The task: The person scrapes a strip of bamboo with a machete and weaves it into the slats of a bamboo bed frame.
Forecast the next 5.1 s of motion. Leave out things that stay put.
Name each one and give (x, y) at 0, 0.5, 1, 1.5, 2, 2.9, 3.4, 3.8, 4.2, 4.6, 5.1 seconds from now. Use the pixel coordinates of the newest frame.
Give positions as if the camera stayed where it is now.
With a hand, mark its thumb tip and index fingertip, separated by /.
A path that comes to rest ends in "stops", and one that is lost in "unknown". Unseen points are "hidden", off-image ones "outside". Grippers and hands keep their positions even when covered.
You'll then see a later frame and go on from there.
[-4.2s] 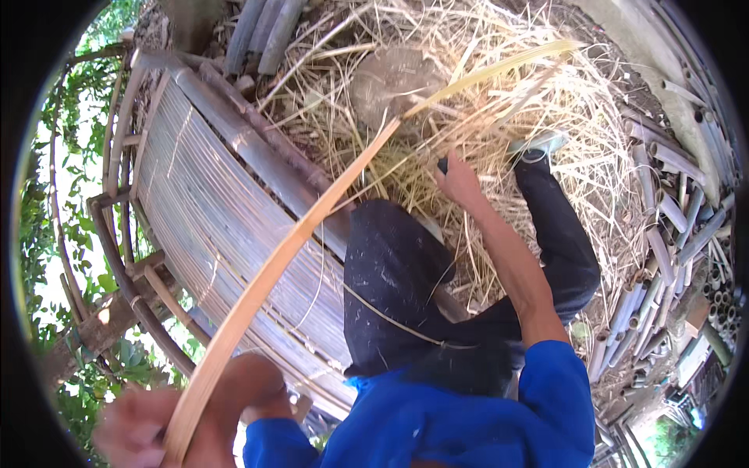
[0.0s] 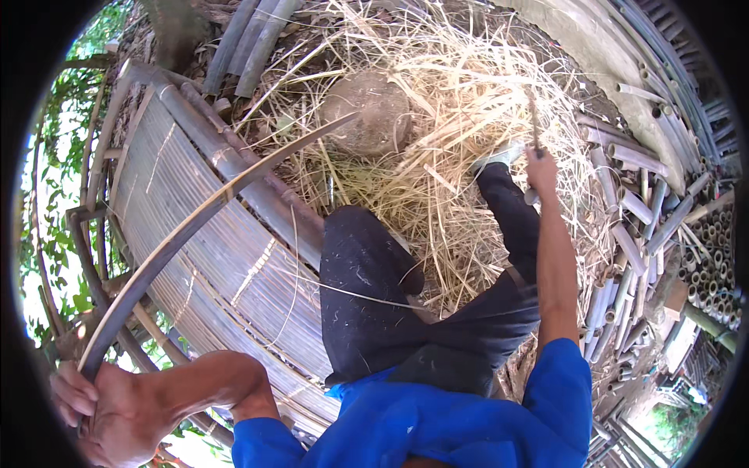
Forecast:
long bamboo strip: hidden (199, 319) (230, 367) (240, 335) (235, 284) (230, 328) (256, 345) (250, 330) (246, 307) (258, 270) (247, 265)
machete with black handle: (536, 131) (366, 166) (239, 247) (297, 249) (281, 210) (325, 181) (231, 333) (306, 229) (283, 233) (365, 190) (414, 167)
right hand: (511, 148)/(520, 154) (394, 226)/(406, 208) (329, 319)/(337, 290) (337, 278)/(351, 263) (352, 237)/(365, 223) (367, 240)/(380, 220) (339, 324)/(354, 308) (348, 269)/(364, 257) (358, 257)/(374, 245) (375, 210)/(384, 201) (410, 186)/(420, 180)

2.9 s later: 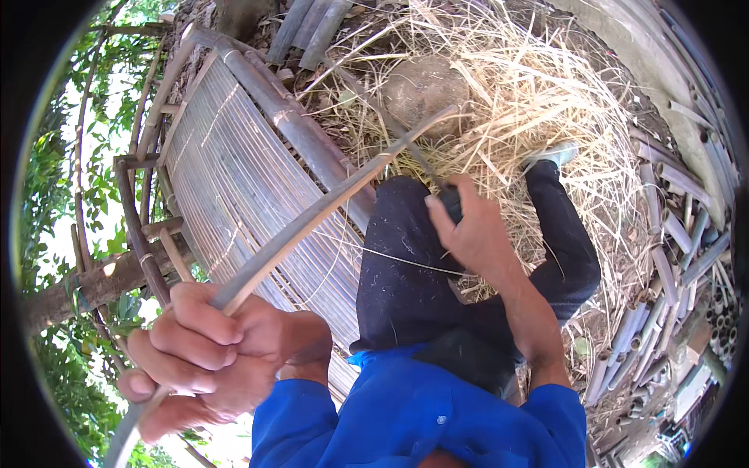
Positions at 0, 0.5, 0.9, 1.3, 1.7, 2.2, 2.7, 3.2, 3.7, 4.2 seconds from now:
long bamboo strip: (293, 234) (315, 254) (312, 242) (311, 226) (326, 204) (316, 199) (308, 223) (321, 199) (319, 184) (328, 184)
machete with black handle: (405, 140) (285, 255) (382, 175) (357, 178) (438, 162) (486, 153) (305, 208) (369, 159) (486, 151) (404, 133)
left hand: (149, 437)/(152, 389) (192, 462)/(173, 408) (179, 455)/(177, 400) (175, 448)/(175, 398) (141, 418)/(171, 389) (123, 400)/(155, 371) (148, 421)/(106, 387) (141, 402)/(109, 375) (112, 376)/(86, 358) (120, 397)/(113, 364)
right hand: (436, 202)/(451, 188) (395, 270)/(415, 256) (413, 223)/(432, 214) (424, 216)/(441, 208) (445, 183)/(455, 176) (480, 172)/(491, 167) (393, 255)/(402, 241) (427, 205)/(442, 202) (477, 166)/(486, 162) (436, 173)/(447, 170)

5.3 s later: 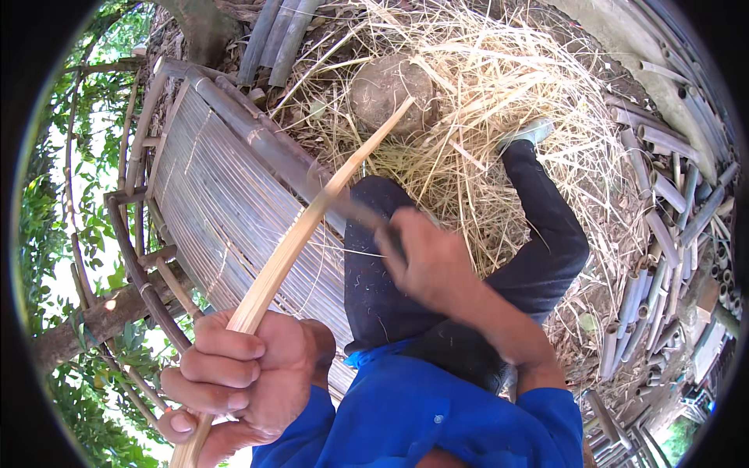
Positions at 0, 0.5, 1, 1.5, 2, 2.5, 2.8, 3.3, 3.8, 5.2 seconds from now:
long bamboo strip: (295, 240) (306, 204) (181, 83) outside (420, 157) (417, 182) (430, 171) (429, 200) (468, 211) (373, 227)
machete with black handle: (349, 211) (382, 132) (453, 121) (584, 96) (430, 156) (423, 185) (568, 54) (408, 260) (611, 74) (400, 193)
left hand: outside/(181, 419) (179, 458)/(163, 418) (249, 85)/(274, 57) (258, 20)/(266, 4) (415, 217)/(415, 182) (402, 257)/(407, 232) (372, 315)/(372, 294) (394, 282)/(403, 264) (364, 342)/(373, 332) (372, 282)/(373, 242)
right hand: (389, 242)/(402, 233) (411, 167)/(422, 161) (465, 157)/(479, 154) (569, 146)/(569, 161) (482, 215)/(516, 203) (448, 245)/(488, 219) (580, 98)/(584, 121) (428, 273)/(467, 251) (606, 127)/(603, 144) (412, 242)/(451, 231)

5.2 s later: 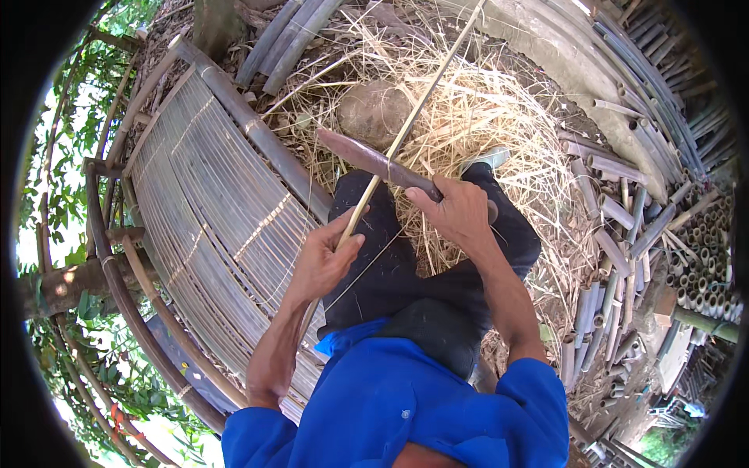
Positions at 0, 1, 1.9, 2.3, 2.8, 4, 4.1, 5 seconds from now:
long bamboo strip: (369, 194) (389, 186) (387, 178) (388, 186) (296, 189) (279, 308) (288, 310) (286, 280)
machete with black handle: (392, 171) (446, 118) (437, 127) (460, 112) (438, 144) (354, 201) (334, 245) (267, 293)
left hand: (363, 242)/(364, 210) (381, 226)/(385, 212) (328, 283)/(329, 273) (311, 291)/(312, 283) (114, 272)/(135, 243) outside outside outside/(197, 466)
right hand: (400, 209)/(429, 208) (449, 142)/(445, 166) (445, 148)/(458, 170) (430, 124)/(429, 132) (393, 137)/(389, 155) (394, 254)/(399, 242) (372, 279)/(383, 276) (360, 294)/(355, 282)

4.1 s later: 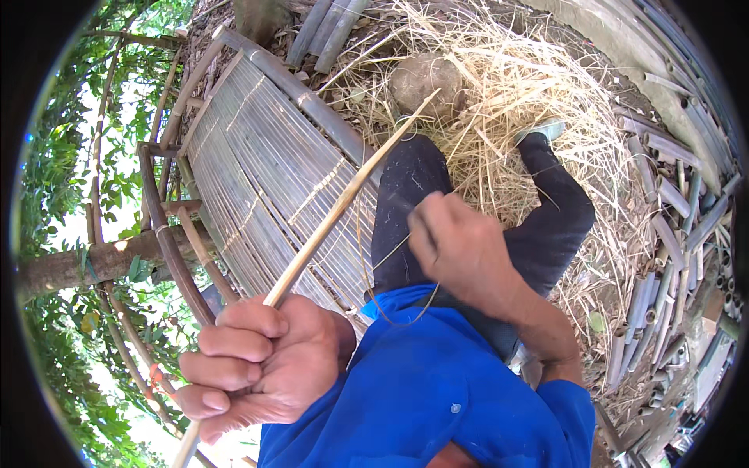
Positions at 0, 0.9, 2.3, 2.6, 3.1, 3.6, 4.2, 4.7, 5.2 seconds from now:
long bamboo strip: (322, 232) (326, 210) (360, 237) (357, 224) (344, 208) (320, 204) (346, 211) (361, 186) (345, 218)
machete with black handle: (380, 187) (311, 235) (315, 222) (405, 193) (402, 150) (417, 116) (300, 249) (480, 124) (305, 251)
left hand: (210, 450)/(216, 402) (177, 426)/(194, 381) outside/(287, 440) outside/(273, 430) (226, 463)/(237, 425) (207, 450)/(188, 426) (232, 449)/(185, 462) outside/(195, 443) outside/(248, 452)
right hand: (417, 224)/(429, 221) (406, 242)/(401, 228) (419, 275)/(423, 266) (430, 256)/(431, 248) (436, 184)/(442, 179) (447, 157)/(456, 153) (410, 245)/(421, 238) (477, 144)/(480, 138) (413, 254)/(426, 251)

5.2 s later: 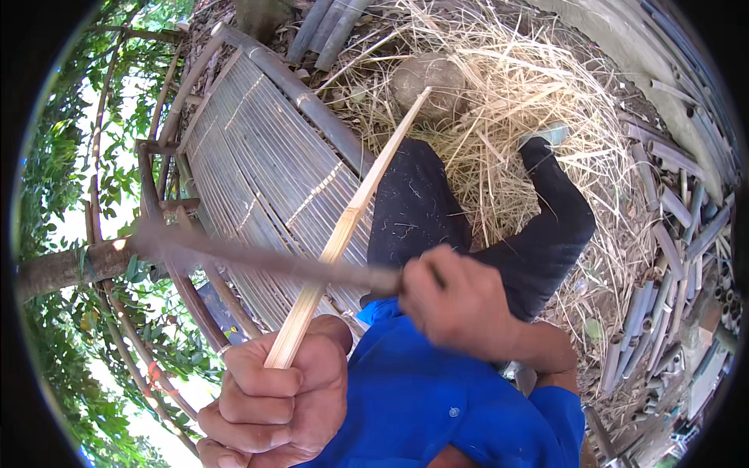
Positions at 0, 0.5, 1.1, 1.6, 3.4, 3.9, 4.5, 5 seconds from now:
long bamboo strip: (336, 246) (340, 230) (340, 145) (353, 126) hidden hidden (372, 159) (302, 108)
machete with black handle: (298, 268) (370, 175) (460, 144) (431, 110) (445, 110) (436, 103) (444, 106) (440, 96)
left hand: outside outside (212, 346)/(234, 241) (165, 254)/(214, 192) unknown
right hand: (407, 273)/(420, 270) (431, 208)/(439, 202) (464, 158)/(478, 149) (440, 138)/(453, 131) (454, 126)/(464, 121) (445, 120)/(455, 120) (451, 125)/(464, 126) (453, 131)/(464, 123)

